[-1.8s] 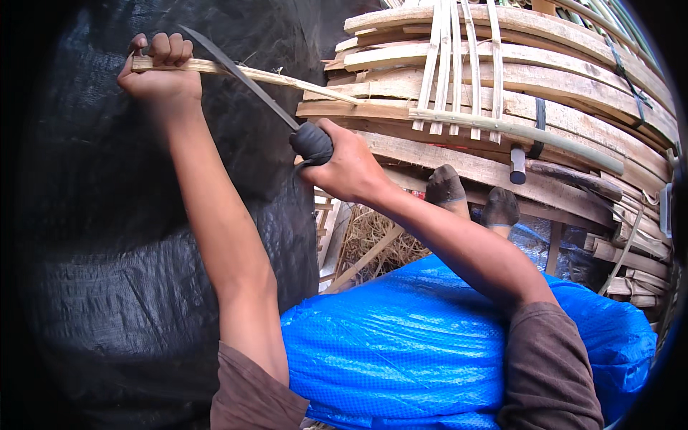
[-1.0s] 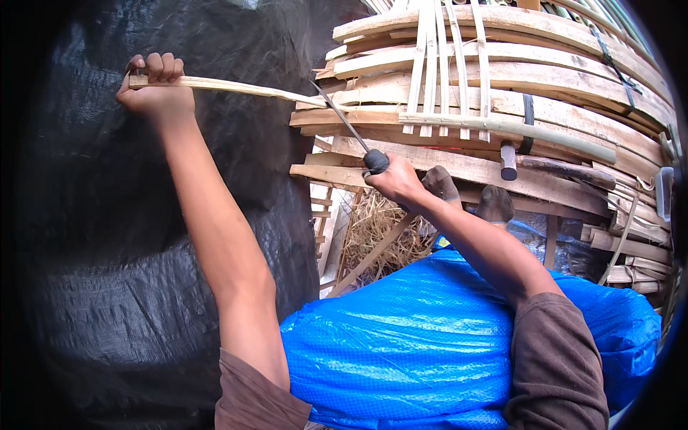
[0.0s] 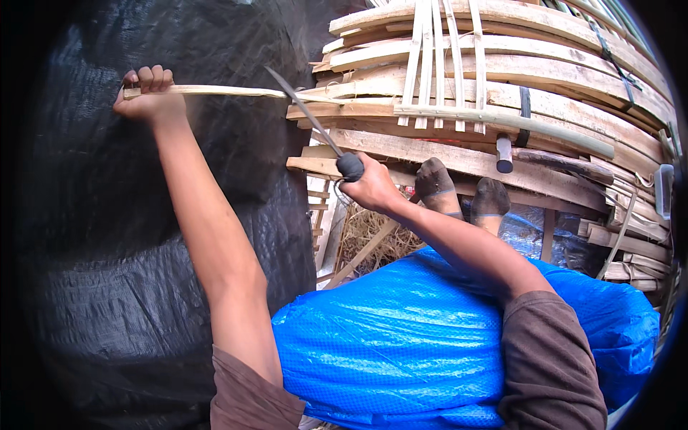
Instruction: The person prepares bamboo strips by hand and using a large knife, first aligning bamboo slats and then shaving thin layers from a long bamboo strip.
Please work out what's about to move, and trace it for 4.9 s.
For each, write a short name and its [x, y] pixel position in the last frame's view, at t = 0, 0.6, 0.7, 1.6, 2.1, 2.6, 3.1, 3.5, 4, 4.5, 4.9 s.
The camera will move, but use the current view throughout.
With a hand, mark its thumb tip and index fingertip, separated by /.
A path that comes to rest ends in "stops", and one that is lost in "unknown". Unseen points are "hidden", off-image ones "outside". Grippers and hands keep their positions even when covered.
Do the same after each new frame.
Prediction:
large knife with black wrapped handle: [323, 131] [303, 125] [333, 132] [325, 121] [354, 135] [324, 136] [314, 128] [330, 130] [361, 140] [330, 139] [293, 132]
left hand: [129, 84]/[135, 83] [131, 81]/[138, 82] [129, 91]/[135, 92] [133, 64]/[145, 61] [135, 60]/[144, 60] [127, 106]/[134, 109] [125, 99]/[136, 97] [126, 86]/[140, 84] [128, 82]/[140, 82] [131, 76]/[140, 83] [130, 103]/[138, 111]
right hand: [343, 183]/[352, 168] [334, 179]/[339, 159] [348, 184]/[357, 172] [339, 167]/[351, 156] [364, 176]/[375, 171] [347, 188]/[356, 174] [345, 179]/[351, 165] [342, 178]/[354, 165] [364, 184]/[376, 176] [345, 185]/[352, 170] [322, 185]/[328, 166]

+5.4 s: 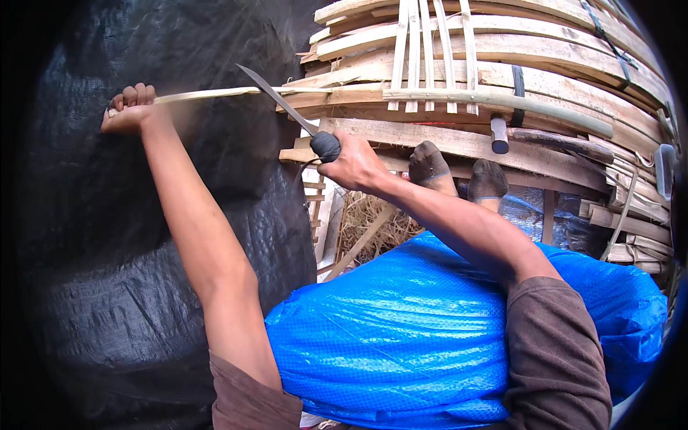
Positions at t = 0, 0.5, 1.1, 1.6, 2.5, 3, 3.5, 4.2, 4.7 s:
long thin bamboo strip: [219, 92] [224, 63] [223, 64] [223, 67] [222, 82] [221, 79] stops
large knife with black wrapped handle: [299, 118] [339, 116] [349, 118] [364, 124] [297, 103] [305, 98] [300, 95] [356, 109] [362, 115]
left hand: [112, 103]/[122, 108] [123, 46]/[130, 54] [119, 54]/[127, 59] [117, 58]/[127, 65] [104, 93]/[119, 99] [106, 89]/[119, 94] [107, 85]/[118, 91] [105, 82]/[120, 85] [107, 72]/[122, 76]
right hand: [328, 163]/[335, 149] [350, 158]/[362, 150] [358, 160]/[368, 153] [368, 160]/[378, 160] [330, 147]/[333, 131] [335, 143]/[342, 133] [329, 138]/[338, 128] [367, 143]/[377, 139] [374, 147]/[388, 146]

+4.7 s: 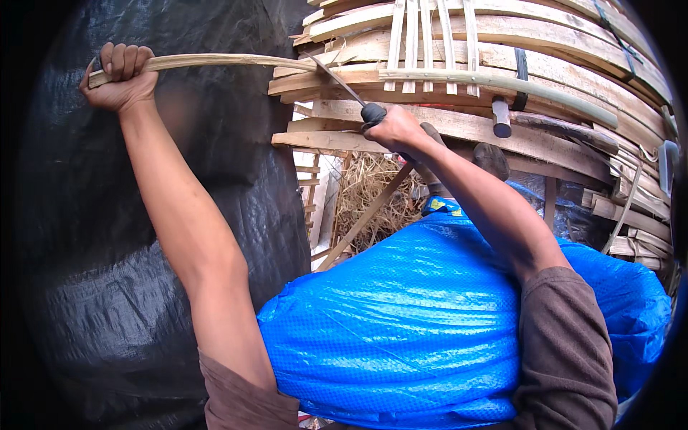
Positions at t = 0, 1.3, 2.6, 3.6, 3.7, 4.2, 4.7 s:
long thin bamboo strip: [204, 59] [203, 67] [210, 73] [208, 72] [210, 72] [212, 54] [211, 55]
large knife with black wrapped handle: [355, 96] [321, 88] [311, 102] [274, 101] [315, 107] [247, 83] [255, 85]
left hand: [89, 67]/[104, 70] [93, 85]/[109, 86] [96, 114]/[123, 86] [96, 105]/[124, 77] [97, 104]/[123, 78] [97, 72]/[119, 58] [95, 85]/[121, 69]
right hand: [367, 129]/[382, 128] [335, 128]/[347, 122] [342, 150]/[351, 136] [318, 153]/[325, 136] [341, 153]/[348, 140] [289, 139]/[295, 120] [291, 146]/[299, 128]

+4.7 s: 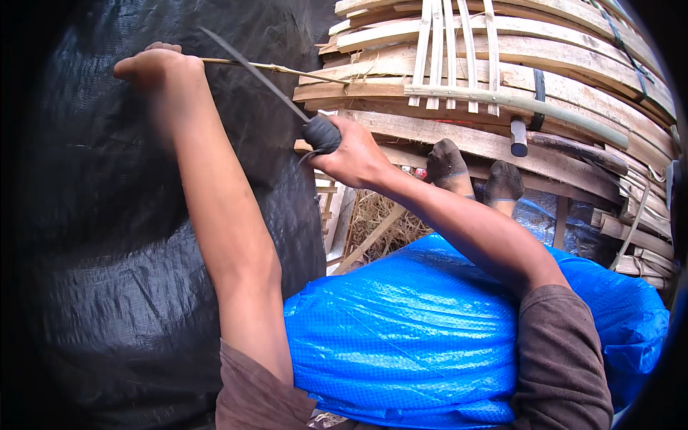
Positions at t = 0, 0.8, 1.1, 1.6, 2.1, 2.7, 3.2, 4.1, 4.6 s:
long thin bamboo strip: [241, 63] [241, 60] [237, 67] [241, 55] [235, 62] [236, 56] [237, 55] [239, 48] [240, 49]
large knife with black wrapped handle: [284, 97] [299, 96] [308, 100] [369, 112] [345, 111] [350, 106] [314, 92] [347, 100] [347, 103]
left hand: [123, 80]/[151, 68] [128, 71]/[150, 62] [125, 73]/[145, 64] [131, 54]/[149, 51] [128, 48]/[145, 52] [126, 39]/[147, 48] [125, 40]/[147, 50] [127, 32]/[147, 42] [128, 30]/[147, 41]
right hand: [317, 159]/[324, 142] [330, 153]/[336, 137] [338, 149]/[342, 134] [381, 150]/[392, 147] [357, 152]/[365, 142] [356, 149]/[364, 141] [331, 146]/[339, 134] [358, 146]/[365, 139] [360, 149]/[368, 142]

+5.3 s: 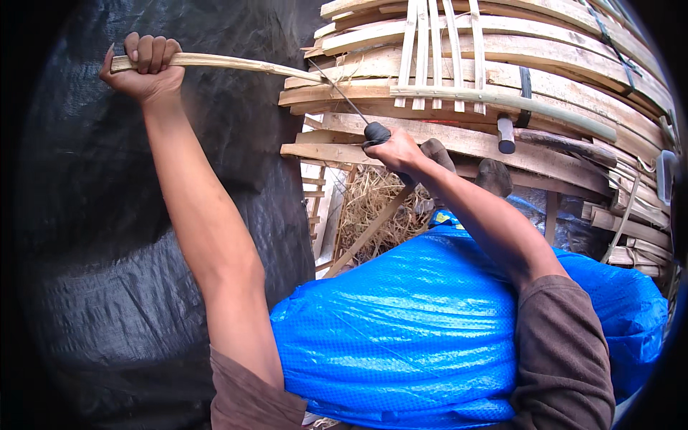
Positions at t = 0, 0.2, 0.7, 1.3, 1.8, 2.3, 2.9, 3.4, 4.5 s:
long thin bamboo strip: [219, 61] [205, 55] [217, 58] [218, 79] [215, 76] [217, 80] [222, 63] stops
large knife with black wrapped handle: [359, 113] [330, 96] [341, 104] [272, 108] [296, 101] [276, 102] [289, 94] [321, 100] [255, 90]
left hand: [113, 50]/[129, 63] [115, 43]/[131, 55] [114, 51]/[130, 61] [105, 87]/[124, 92] [106, 78]/[123, 86] [105, 83]/[124, 90] [113, 55]/[132, 64] [117, 44]/[134, 55] [112, 56]/[132, 53]
right hand: [365, 150]/[375, 149] [349, 140]/[360, 135] [348, 142]/[361, 141] [301, 159]/[306, 140] [318, 151]/[324, 136] [304, 152]/[313, 135] [320, 144]/[328, 131] [341, 144]/[350, 137] [295, 148]/[301, 126]

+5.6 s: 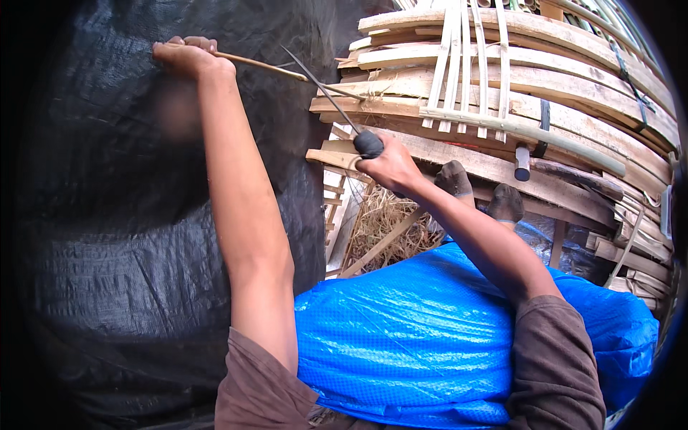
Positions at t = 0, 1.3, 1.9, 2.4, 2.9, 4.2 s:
large knife with black wrapped handle: [344, 114] [333, 107] [326, 100] [346, 110] [361, 121] [380, 131]
left hand: [165, 46]/[181, 46] [169, 44]/[184, 40] [170, 38]/[186, 35] [169, 39]/[188, 33] [168, 47]/[181, 37] [174, 33]/[186, 28]
right hand: [361, 161]/[368, 152] [347, 159]/[354, 145] [351, 157]/[360, 144] [366, 161]/[374, 147] [377, 170]/[387, 160] [389, 169]/[400, 166]

